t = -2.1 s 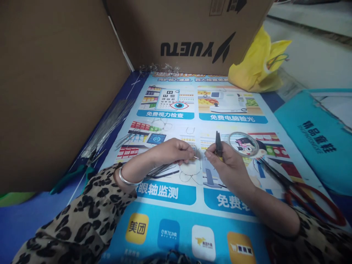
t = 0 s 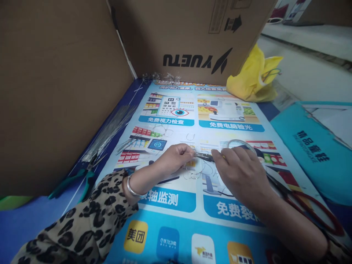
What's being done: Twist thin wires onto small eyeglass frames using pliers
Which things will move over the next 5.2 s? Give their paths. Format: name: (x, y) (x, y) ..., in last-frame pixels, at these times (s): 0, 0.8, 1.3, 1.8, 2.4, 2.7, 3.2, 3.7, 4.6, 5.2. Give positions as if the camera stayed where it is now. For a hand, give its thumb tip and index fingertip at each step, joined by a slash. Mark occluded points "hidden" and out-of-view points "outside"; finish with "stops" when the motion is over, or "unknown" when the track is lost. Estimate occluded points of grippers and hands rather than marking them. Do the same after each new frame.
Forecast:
left hand: (197, 153)/(192, 157) (196, 154)/(192, 157) (196, 154)/(193, 157) (197, 155)/(193, 157) (198, 156)/(193, 158) (198, 157)/(196, 159) (199, 159)/(197, 162) (199, 160)/(195, 162) (197, 161)/(195, 164) (197, 163)/(195, 166)
right hand: (220, 160)/(214, 152) (221, 159)/(214, 150) (222, 158)/(214, 149) (221, 159)/(214, 149) (221, 159)/(214, 149) (218, 163)/(215, 160) (226, 160)/(216, 153) stops

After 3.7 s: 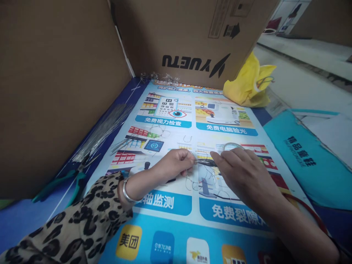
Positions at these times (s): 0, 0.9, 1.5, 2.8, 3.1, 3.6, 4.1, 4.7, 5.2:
black and yellow needle-nose pliers: (210, 163) (210, 164) (209, 165) (209, 163) (213, 161) (213, 160) (212, 160) (217, 159) (202, 165)
left hand: (196, 163)/(192, 165) (194, 164)/(192, 166) (195, 166)/(192, 169) (192, 164)/(192, 166) (194, 160)/(191, 164) (196, 163)/(192, 161) (195, 158)/(192, 158) (197, 158)/(191, 163) (193, 156)/(188, 161)
right hand: (221, 163)/(213, 155) (222, 164)/(212, 157) (220, 165)/(211, 157) (215, 164)/(210, 160) (215, 163)/(213, 160) (214, 162)/(213, 161) (213, 162)/(214, 161) (212, 161)/(211, 160) (214, 165)/(208, 162)

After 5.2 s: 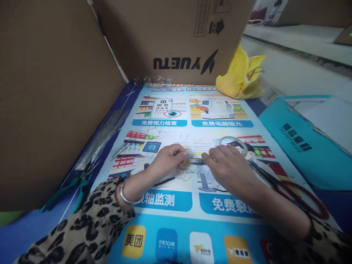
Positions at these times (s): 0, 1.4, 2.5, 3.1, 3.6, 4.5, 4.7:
black and yellow needle-nose pliers: (200, 161) (208, 156) stops
left hand: (189, 153)/(185, 158) (185, 152)/(189, 154) (183, 149)/(186, 150) stops

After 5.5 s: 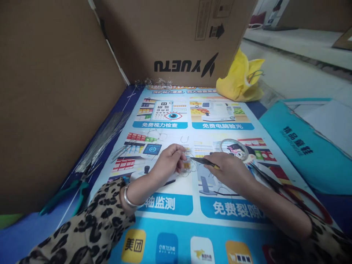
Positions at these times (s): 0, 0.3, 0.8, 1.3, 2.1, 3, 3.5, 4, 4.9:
left hand: (183, 151)/(186, 152) (184, 153)/(186, 152) (191, 155)/(192, 154) (195, 160)/(190, 164) (191, 163)/(188, 169) (190, 159)/(190, 163) (189, 161)/(189, 165) (187, 163)/(190, 166) (187, 165)/(188, 168)

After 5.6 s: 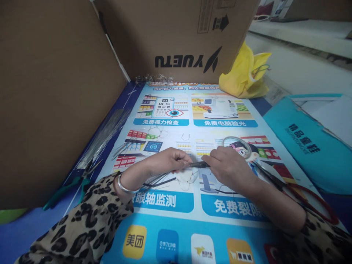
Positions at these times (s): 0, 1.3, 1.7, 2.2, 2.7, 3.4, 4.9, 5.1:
black and yellow needle-nose pliers: (203, 164) (204, 161) (204, 165) (202, 168) (202, 169) (207, 160) (188, 143) (189, 144)
small thin wire frame: (191, 163) (191, 160) (191, 163) (190, 167) (190, 166) (190, 157) (181, 149) (182, 151)
left hand: (191, 166)/(192, 169) (190, 162)/(191, 164) (190, 167)/(192, 170) (187, 172)/(190, 174) (188, 171)/(188, 174) (189, 152)/(193, 155) (175, 150)/(179, 151) (179, 153)/(182, 152)
right hand: (209, 161)/(206, 162) (211, 160)/(207, 157) (209, 162)/(204, 160) (209, 164)/(207, 166) (209, 165)/(206, 166) (209, 162)/(208, 162) (188, 146)/(187, 147) (188, 147)/(187, 146)

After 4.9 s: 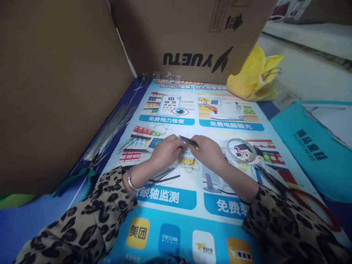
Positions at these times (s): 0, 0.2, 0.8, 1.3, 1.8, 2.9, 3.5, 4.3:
left hand: (180, 148)/(184, 150) (184, 151)/(186, 150) (180, 149)/(186, 151) (180, 149)/(188, 151) (181, 146)/(186, 145) (174, 145)/(178, 147) (176, 146)/(178, 148) (187, 165)/(188, 158)

